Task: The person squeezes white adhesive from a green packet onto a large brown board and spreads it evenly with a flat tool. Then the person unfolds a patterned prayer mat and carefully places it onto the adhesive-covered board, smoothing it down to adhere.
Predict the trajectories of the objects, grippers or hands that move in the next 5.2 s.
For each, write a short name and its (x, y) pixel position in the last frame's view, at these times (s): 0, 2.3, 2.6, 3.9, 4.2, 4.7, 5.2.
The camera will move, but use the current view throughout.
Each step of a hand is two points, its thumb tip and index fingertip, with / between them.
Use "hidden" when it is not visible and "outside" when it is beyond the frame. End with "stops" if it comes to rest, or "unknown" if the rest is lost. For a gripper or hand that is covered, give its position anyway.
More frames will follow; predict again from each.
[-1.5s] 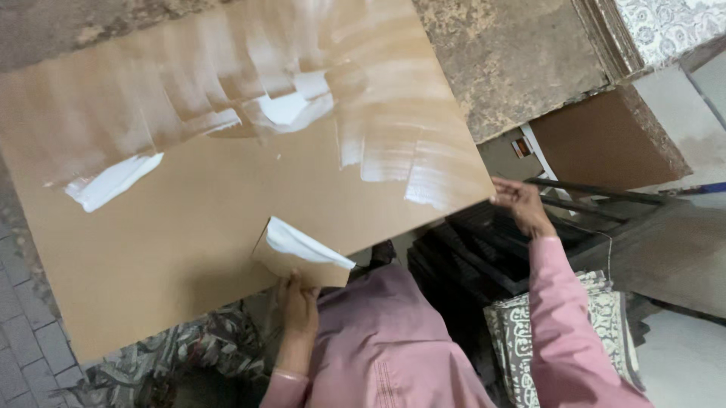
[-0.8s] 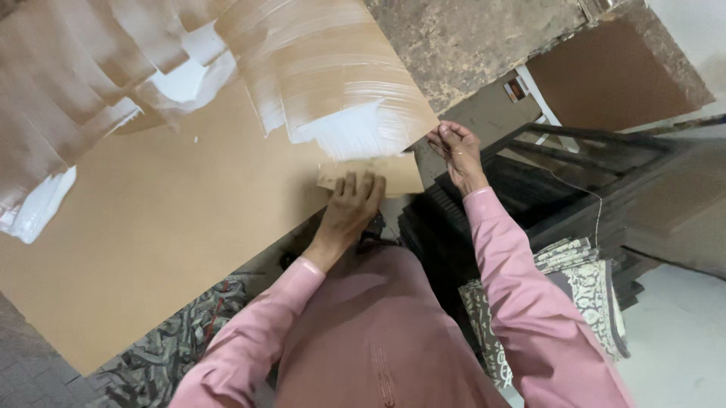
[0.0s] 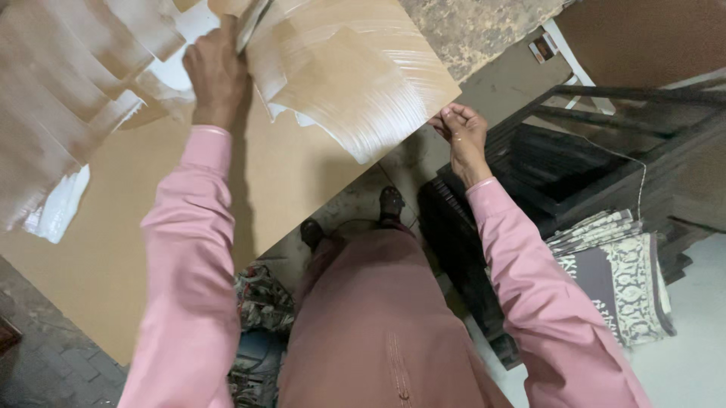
large brown board: (159, 96) (175, 122) (182, 134) (167, 161) (170, 169) (160, 178) (167, 182)
flat cardboard spreader: (254, 19) (245, 272) hidden (249, 287) (107, 159) (210, 295) (146, 225)
left hand: (245, 42)/(250, 31) (232, 279)/(244, 268) unknown
right hand: (447, 109)/(444, 107) (379, 172)/(376, 174) (385, 159)/(383, 164) (339, 198)/(338, 202) (342, 193)/(339, 196) (326, 212)/(325, 213) (312, 219)/(310, 223)

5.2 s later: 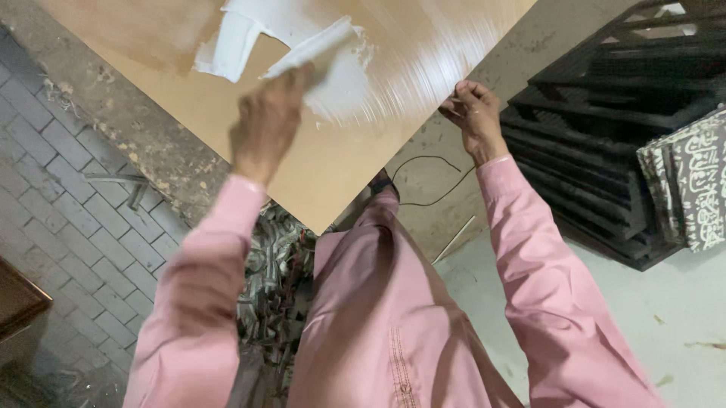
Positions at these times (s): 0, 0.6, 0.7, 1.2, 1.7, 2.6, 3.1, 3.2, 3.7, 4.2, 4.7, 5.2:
large brown board: (295, 40) (298, 57) (317, 71) (308, 70) (329, 80) (330, 16) outside outside outside outside outside outside
flat cardboard spreader: (312, 52) (306, 105) (296, 63) (353, 107) (336, 116) (136, 83) (147, 70) (180, 136) (281, 175) (380, 117) outside outside
left hand: (293, 102)/(322, 80) (302, 130)/(328, 109) (277, 94)/(296, 73) (345, 157)/(357, 139) (308, 127)/(343, 118) (135, 97)/(144, 78) (164, 105)/(158, 80) (195, 161)/(187, 137) (293, 186)/(287, 170) (382, 143)/(379, 129) (442, 25)/(441, 5) outside
right hand: (461, 83)/(455, 90) (434, 109)/(432, 112) (429, 115)/(427, 118) (452, 102)/(442, 108) (454, 145)/(412, 153) (360, 232)/(395, 179) (402, 231)/(427, 190) (421, 236)/(446, 194) (521, 151)/(518, 106) outside outside outside

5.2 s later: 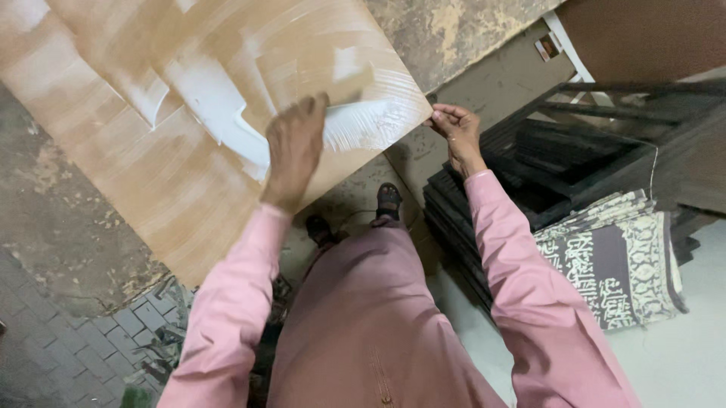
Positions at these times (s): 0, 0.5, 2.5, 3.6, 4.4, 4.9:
large brown board: (187, 91) (207, 90) (267, 102) (280, 98) (272, 106) (258, 101)
flat cardboard spreader: (335, 95) (307, 137) (133, 80) (204, 224) (340, 196) (321, 179)
left hand: (318, 121)/(323, 109) (294, 146)/(302, 134) (101, 83)/(116, 67) (218, 253)/(201, 243) (339, 211)/(330, 197) (331, 203)/(321, 174)
right hand: (434, 112)/(432, 105) (424, 125)/(424, 119) (392, 154)/(388, 159) (387, 147)/(391, 145) (385, 150)/(386, 144) (428, 118)/(443, 84)

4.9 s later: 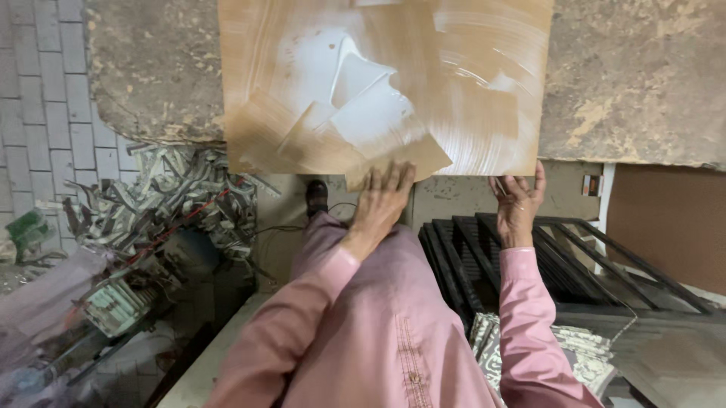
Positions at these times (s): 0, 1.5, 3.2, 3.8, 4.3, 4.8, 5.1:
large brown board: (386, 62) (377, 55) (375, 73) (376, 75) (375, 76) (393, 70) (401, 64)
flat cardboard spreader: (399, 163) (399, 140) (366, 84) (427, 121) (347, 112) (381, 111) (428, 107)
left hand: (390, 188)/(405, 159) (406, 177)/(417, 151) (344, 118)/(353, 92) (416, 149)/(427, 135) (344, 161)/(333, 140) (369, 159)/(362, 128) (403, 152)/(408, 120)
right hand: (510, 177)/(537, 161) (501, 193)/(534, 167) (507, 196)/(525, 163) (506, 196)/(523, 162) (527, 188)/(524, 166) (568, 179)/(541, 147) (564, 186)/(553, 141)

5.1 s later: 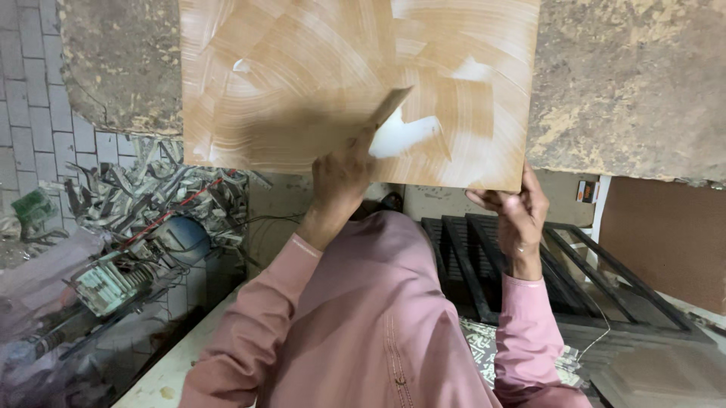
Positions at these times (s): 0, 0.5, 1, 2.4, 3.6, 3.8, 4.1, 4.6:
large brown board: (357, 66) (371, 13) outside outside (417, 2) outside outside (451, 62)
flat cardboard spreader: (383, 111) (384, 85) (430, 147) (145, 70) outside stops
left hand: (364, 154)/(368, 123) (351, 85)/(365, 59) (371, 122)/(406, 101) (145, 76)/(156, 65) (71, 11)/(93, 30) (178, 162)/(199, 170) (215, 185)/(244, 178) (171, 91)/(209, 82)
right hand: (513, 197)/(514, 149) (552, 144)/(591, 92) (594, 123)/(619, 66) (538, 165)/(524, 155) (552, 195)/(542, 181) (552, 192)/(541, 181) (522, 231)/(516, 217) (423, 294)/(420, 286)

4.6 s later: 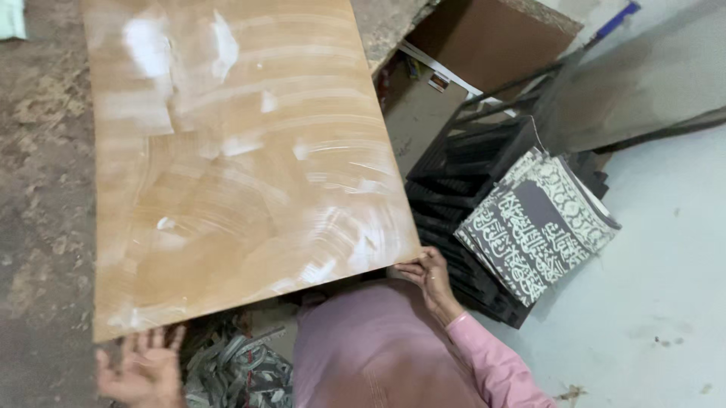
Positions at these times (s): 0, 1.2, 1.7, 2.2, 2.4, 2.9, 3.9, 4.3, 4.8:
large brown board: (238, 130) (231, 98) (206, 123) (221, 145) (229, 128) (236, 129) (199, 162) (234, 142) (234, 142)
folded grey patterned prayer mat: (540, 224) (540, 224) (540, 224) (540, 224) (540, 224) (540, 224) (540, 224) (549, 225) (592, 209)
left hand: (104, 349)/(131, 317) (274, 268)/(278, 259) (205, 305)/(222, 288) (123, 336)/(142, 332) (126, 319)/(141, 312) (156, 319)/(169, 316) (122, 333)/(123, 326) (308, 231)/(308, 219) (401, 224)/(402, 204)
right hand: (420, 252)/(413, 251) (335, 128)/(323, 130) (304, 174)/(300, 178) (267, 258)/(266, 262) (263, 247)/(262, 253) (321, 190)/(321, 182) (377, 215)/(384, 208) (480, 258)/(505, 243) (583, 245)/(582, 247)

